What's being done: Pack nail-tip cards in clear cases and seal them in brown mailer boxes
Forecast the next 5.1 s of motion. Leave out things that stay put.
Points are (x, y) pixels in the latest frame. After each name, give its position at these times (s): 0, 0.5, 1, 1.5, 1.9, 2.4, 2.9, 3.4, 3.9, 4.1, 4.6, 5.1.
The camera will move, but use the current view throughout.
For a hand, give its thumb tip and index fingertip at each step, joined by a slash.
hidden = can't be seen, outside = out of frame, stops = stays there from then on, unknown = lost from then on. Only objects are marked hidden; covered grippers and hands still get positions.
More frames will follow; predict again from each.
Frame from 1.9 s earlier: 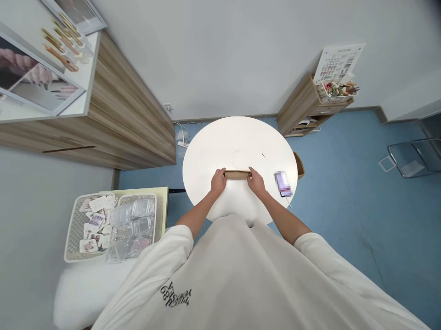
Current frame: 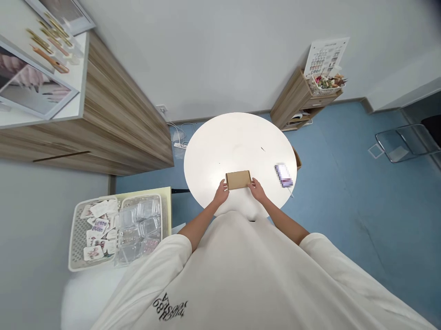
brown cardboard mailer box: (238, 180) (238, 184) (256, 178) (293, 171) (312, 155) (303, 156) (303, 156) hidden hidden hidden hidden hidden
left hand: (228, 192)/(224, 179) (231, 196)/(229, 181) (260, 192)/(257, 176) (309, 179)/(305, 166) (325, 162)/(321, 148) (312, 165)/(306, 153) (287, 172)/(281, 161) (235, 196)/(229, 185) (179, 233)/(174, 222) (163, 245)/(157, 235) (153, 261)/(147, 252) (148, 264)/(141, 256)
right hand: (249, 183)/(252, 177) (251, 193)/(254, 183) (282, 188)/(282, 178) (331, 178)/(327, 173) (339, 168)/(338, 161) (327, 169)/(322, 166) (304, 171)/(298, 168) (253, 190)/(249, 185) (192, 224)/(190, 219) (177, 233)/(176, 228) (165, 245)/(164, 240) (154, 248)/(153, 245)

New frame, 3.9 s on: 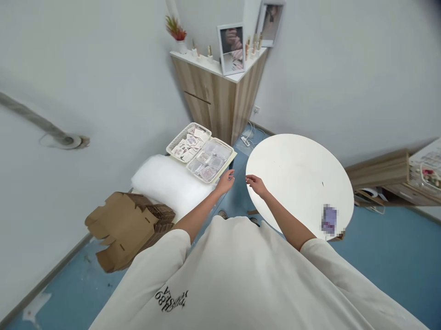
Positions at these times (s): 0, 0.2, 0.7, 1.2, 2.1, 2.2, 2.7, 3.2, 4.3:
clear hinged plastic case: hidden hidden hidden (207, 174) (260, 178) (269, 183) (291, 195) stops
left hand: (233, 179)/(235, 170) (221, 177)/(222, 169) (207, 181)/(209, 173) (203, 180)/(204, 172) (255, 182)/(257, 173) (263, 186)/(265, 178) (287, 196)/(287, 191) (286, 199)/(286, 196) (288, 194)/(289, 189)
right hand: (247, 180)/(245, 178) (235, 177)/(233, 175) (221, 178)/(220, 176) (215, 174)/(213, 173) (267, 183)/(266, 178) (275, 187)/(274, 183) (297, 201)/(293, 197) (302, 200)/(299, 195) (299, 199)/(296, 195)

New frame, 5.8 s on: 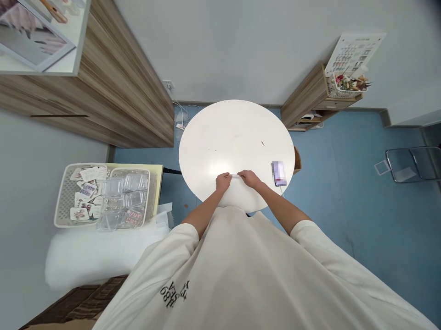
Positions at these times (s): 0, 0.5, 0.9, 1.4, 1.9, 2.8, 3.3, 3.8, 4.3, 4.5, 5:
white card of purple nail tips: hidden hidden hidden hidden hidden hidden hidden hidden hidden (76, 194) (128, 180)
left hand: (231, 176)/(231, 174) (232, 176)/(230, 173) (233, 182)/(229, 175) (234, 188)/(231, 181) (233, 185)/(232, 177) (188, 206)/(186, 200) (100, 228)/(99, 221) (82, 205)/(75, 199) (86, 198)/(81, 192) (80, 198)/(69, 191) (137, 185)/(124, 172)
right hand: (240, 177)/(236, 177) (242, 179)/(236, 176) (243, 176)/(238, 171) (245, 182)/(242, 177) (243, 183)/(242, 176) (219, 197)/(213, 193) (141, 211)/(135, 207) (106, 209)/(101, 206) (103, 206)/(99, 203) (103, 204)/(98, 202) (131, 187)/(133, 181)

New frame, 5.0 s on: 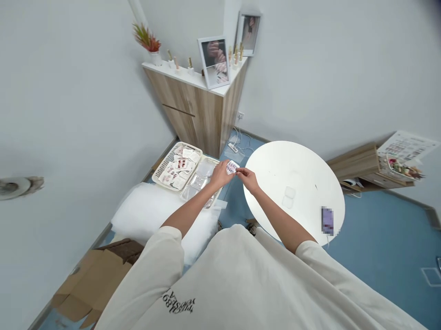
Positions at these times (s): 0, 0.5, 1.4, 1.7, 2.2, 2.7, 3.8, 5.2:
clear hinged plastic case: (289, 198) (289, 198) (289, 198) (289, 198) (290, 197) (290, 198) (289, 199) (265, 184)
white card of purple nail tips: (232, 168) (290, 190) (290, 201) (291, 201) (291, 201) (291, 201) (290, 199) (265, 184)
left hand: (234, 174)/(231, 161) (287, 196)/(287, 186) (288, 208)/(285, 199) (288, 206)/(285, 199) (290, 195)/(288, 189) (291, 195)/(287, 186) (284, 206)/(288, 200) (259, 198)/(265, 189)
right hand: (238, 173)/(236, 170) (294, 193)/(296, 192) (296, 205)/(294, 203) (299, 206)/(295, 203) (300, 197)/(298, 193) (304, 193)/(299, 192) (295, 210)/(294, 203) (270, 200)/(269, 188)

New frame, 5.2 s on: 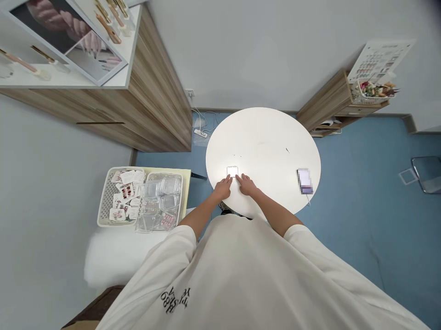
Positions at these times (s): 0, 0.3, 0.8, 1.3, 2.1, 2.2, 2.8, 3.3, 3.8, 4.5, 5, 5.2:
translucent bubble wrap sheet: hidden hidden hidden hidden (137, 258) (137, 258) (135, 258) (132, 262) (134, 269) (220, 209) (248, 183) (247, 179)
left hand: (229, 190)/(233, 178) (228, 193)/(235, 180) (239, 209)/(240, 194) (241, 234)/(238, 219) (186, 264)/(183, 253) (183, 266)/(180, 255) (178, 267)/(171, 254) (176, 268)/(167, 254) (190, 268)/(187, 254) (234, 223)/(230, 210) (252, 203)/(248, 192) (254, 202)/(250, 192)
right hand: (241, 187)/(237, 175) (244, 192)/(243, 177) (259, 212)/(257, 198) (258, 227)/(255, 216) (199, 252)/(196, 243) (194, 253)/(191, 244) (185, 252)/(183, 243) (170, 258)/(168, 252) (184, 251)/(176, 243) (249, 198)/(244, 188) (273, 179)/(272, 170) (275, 179)/(273, 172)

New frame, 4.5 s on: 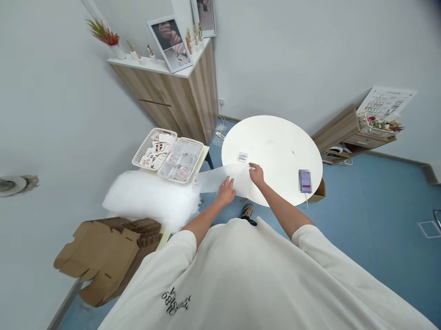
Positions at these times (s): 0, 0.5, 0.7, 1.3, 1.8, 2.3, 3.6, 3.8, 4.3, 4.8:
clear hinged plastic case: (243, 157) (243, 157) (243, 157) (243, 157) (243, 157) (243, 157) (244, 157) (247, 156) (268, 161) (269, 163)
white card of purple nail tips: (243, 157) (243, 157) (243, 157) (243, 157) (243, 157) (243, 157) (244, 157) (247, 156) (268, 161) (269, 163)
translucent bubble wrap sheet: (225, 179) (252, 170) (253, 167) (252, 168) (261, 164) (259, 166) (265, 167) stops
left hand: (234, 189)/(234, 179) (253, 182)/(251, 174) (254, 183)/(253, 176) (253, 184)/(254, 179) (258, 174)/(260, 168) (254, 178)/(257, 175) (240, 159)/(244, 155) (243, 159)/(247, 154) (265, 163)/(269, 158) (265, 165)/(270, 161)
right hand: (252, 170)/(249, 164) (276, 167)/(276, 161) (277, 169)/(277, 165) (270, 178)/(266, 174) (272, 177)/(271, 176) (268, 172)/(268, 169) (269, 181)/(268, 177) (272, 179)/(270, 175) stops

